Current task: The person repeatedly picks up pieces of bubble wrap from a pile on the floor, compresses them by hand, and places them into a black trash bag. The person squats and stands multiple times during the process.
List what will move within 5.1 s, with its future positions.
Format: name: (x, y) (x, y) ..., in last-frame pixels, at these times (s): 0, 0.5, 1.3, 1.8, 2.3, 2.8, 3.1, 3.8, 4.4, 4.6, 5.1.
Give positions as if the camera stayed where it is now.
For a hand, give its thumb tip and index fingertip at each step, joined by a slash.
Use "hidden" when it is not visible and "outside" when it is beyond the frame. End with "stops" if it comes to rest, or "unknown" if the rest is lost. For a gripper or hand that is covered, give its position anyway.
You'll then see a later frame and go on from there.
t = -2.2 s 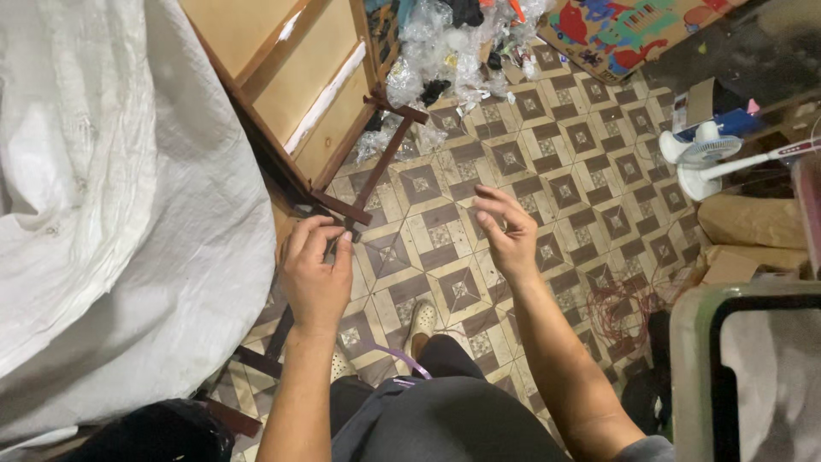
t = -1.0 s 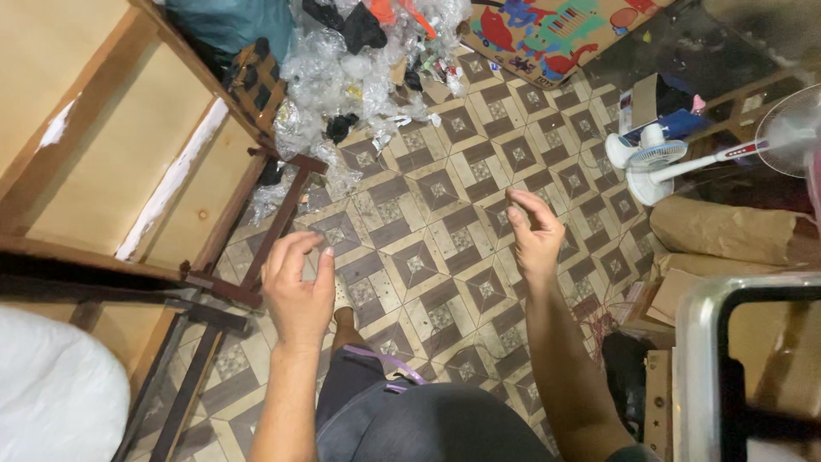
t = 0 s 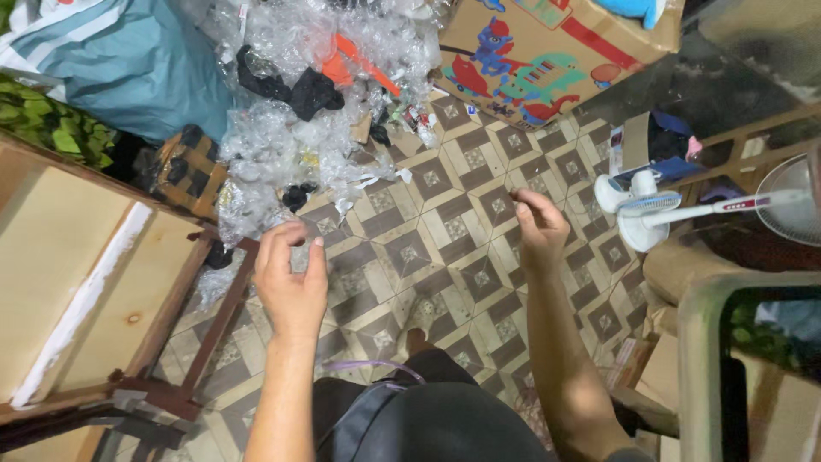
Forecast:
clear bubble wrap piece: hidden hidden hidden (392, 150) (392, 150) (392, 150) (400, 152) (399, 104) (397, 112) stops
bunch of white paper, red wrapper and plastic scraps: (422, 124) (422, 124) (422, 124) (422, 124) (422, 124) (422, 124) (422, 124) (422, 124) (435, 101) (437, 97) (438, 105)
left hand: (319, 244)/(305, 233) (437, 157)/(427, 148) (460, 22)/(454, 16) (466, 7)/outside (481, 55)/(475, 51) (432, 136)/(422, 131) (421, 142)/(407, 134) (420, 110)/(404, 99) (420, 115)/(406, 107) stops
right hand: (520, 205)/(526, 187) (588, 101)/(588, 86) outside outside (498, 24)/(489, 15) (437, 140)/(423, 132) (426, 157)/(402, 139) (426, 115)/(411, 105) (432, 115)/(425, 96) (441, 109)/(435, 89) (443, 116)/(439, 108)

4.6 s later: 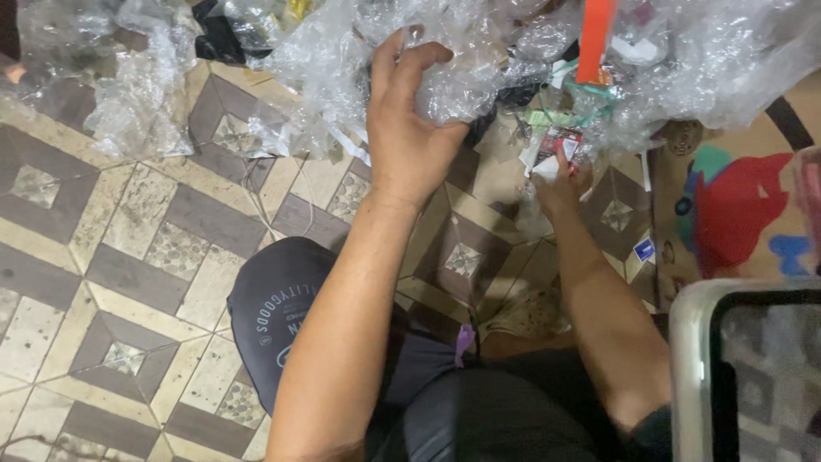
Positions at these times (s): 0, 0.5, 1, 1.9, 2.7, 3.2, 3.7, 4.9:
clear bubble wrap piece: (457, 85) (465, 87) (528, 182) outside outside (750, 143) (449, 132) (22, 433)
bunch of white paper, red wrapper and plastic scraps: (552, 157) (542, 168) (621, 129) hidden hidden hidden hidden hidden
left hand: (458, 116)/(446, 55) (464, 117)/(453, 56) (535, 228)/(562, 117) unknown
right hand: (539, 176)/(563, 143) (530, 186)/(539, 172) (605, 142)/(613, 137) unknown

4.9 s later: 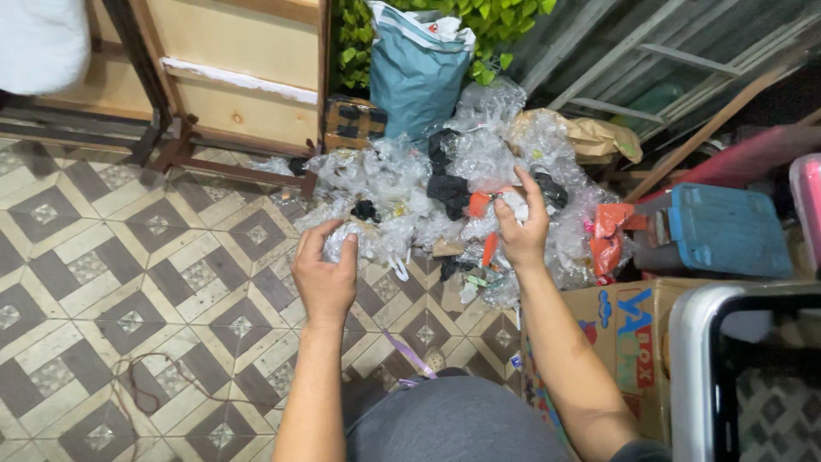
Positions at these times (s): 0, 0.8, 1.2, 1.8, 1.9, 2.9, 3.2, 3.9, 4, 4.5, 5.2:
clear bubble wrap piece: (339, 241) (115, 217) (74, 189) outside outside outside outside outside outside outside outside
bunch of white paper, red wrapper and plastic scraps: (511, 204) (368, 155) (336, 119) (270, 70) (250, 62) outside outside outside outside outside outside
left hand: (349, 236)/(336, 221) (130, 213)/(85, 183) (88, 188)/(39, 157) outside outside outside outside outside outside outside outside
right hand: (497, 201)/(515, 171) (349, 154)/(389, 111) (323, 120)/(347, 78) (251, 63)/(273, 21) (233, 58)/(259, 12) outside outside outside outside outside outside

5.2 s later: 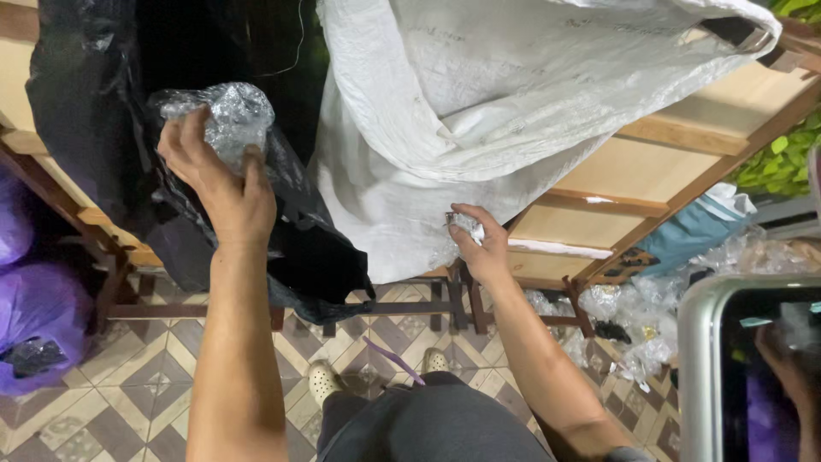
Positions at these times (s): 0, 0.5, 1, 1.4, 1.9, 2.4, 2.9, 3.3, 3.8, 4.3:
bunch of white paper, red wrapper and plastic scraps: (464, 227) (428, 210) (328, 173) hidden hidden hidden hidden hidden hidden hidden
black trash bag: (173, 160) (173, 160) (231, 149) (232, 175) (250, 165) (250, 165) (250, 165) (250, 165) (250, 165) hidden
left hand: (250, 151)/(209, 114) (267, 176)/(254, 143) (268, 215)/(252, 206) (260, 235)/(249, 235) (317, 264)/(293, 244) (390, 279)/(374, 255) (383, 301)/(373, 281) (377, 311)/(378, 289) (448, 341)/(450, 315) (572, 388)/(574, 367)
right hand: (453, 230)/(455, 209) (415, 211)/(416, 188) (323, 151)/(337, 144) (335, 174)/(329, 160) (454, 219)/(452, 191) (511, 255)/(528, 224) (529, 300)/(541, 275) (529, 373)/(550, 350) (592, 439)/(609, 417) outside

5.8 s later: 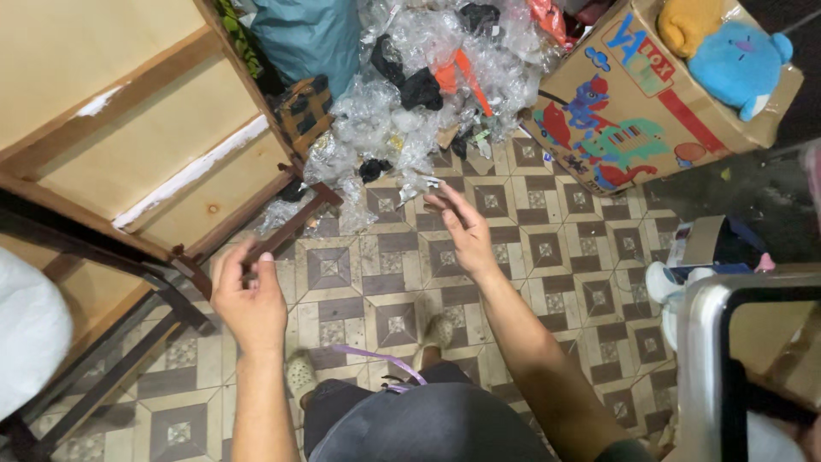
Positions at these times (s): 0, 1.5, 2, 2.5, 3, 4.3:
crumpled clear plastic with white wrapper: hidden (463, 155) (463, 155) (463, 155) (463, 155) (438, 165)
left hand: (266, 256)/(252, 238) (543, 73)/(538, 62) (556, 100)/(553, 96) (500, 138)/(498, 138) (446, 174)/(444, 176) (436, 166)/(429, 164)
right hand: (446, 212)/(441, 188) (616, 34)/(596, 21) (596, 18)/(578, 11) (509, 102)/(496, 93) (462, 166)/(441, 149) (462, 145)/(444, 129)

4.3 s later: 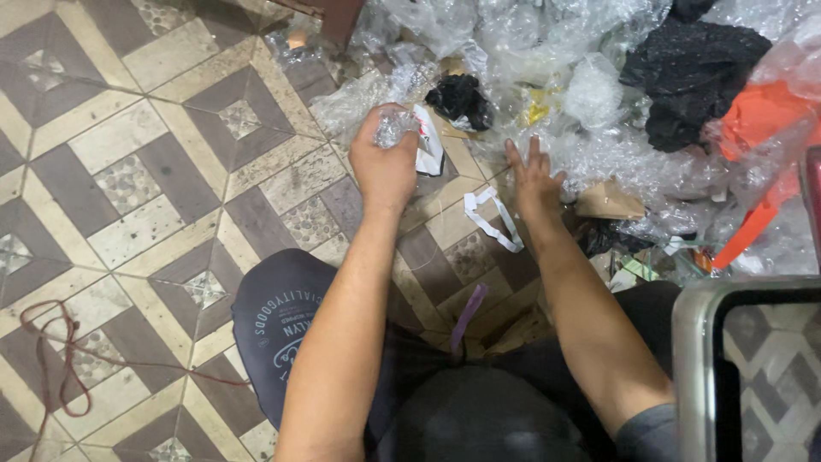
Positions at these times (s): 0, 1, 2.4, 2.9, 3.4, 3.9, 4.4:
crumpled clear plastic with white wrapper: (410, 132) (484, 169) outside hidden hidden hidden hidden
clear bubble wrap wad: (545, 144) (520, 162) hidden hidden hidden hidden hidden
left hand: (410, 133)/(403, 113) (481, 187)/(497, 143) outside unknown
right hand: (504, 187)/(509, 132) (488, 169)/(492, 124) outside unknown

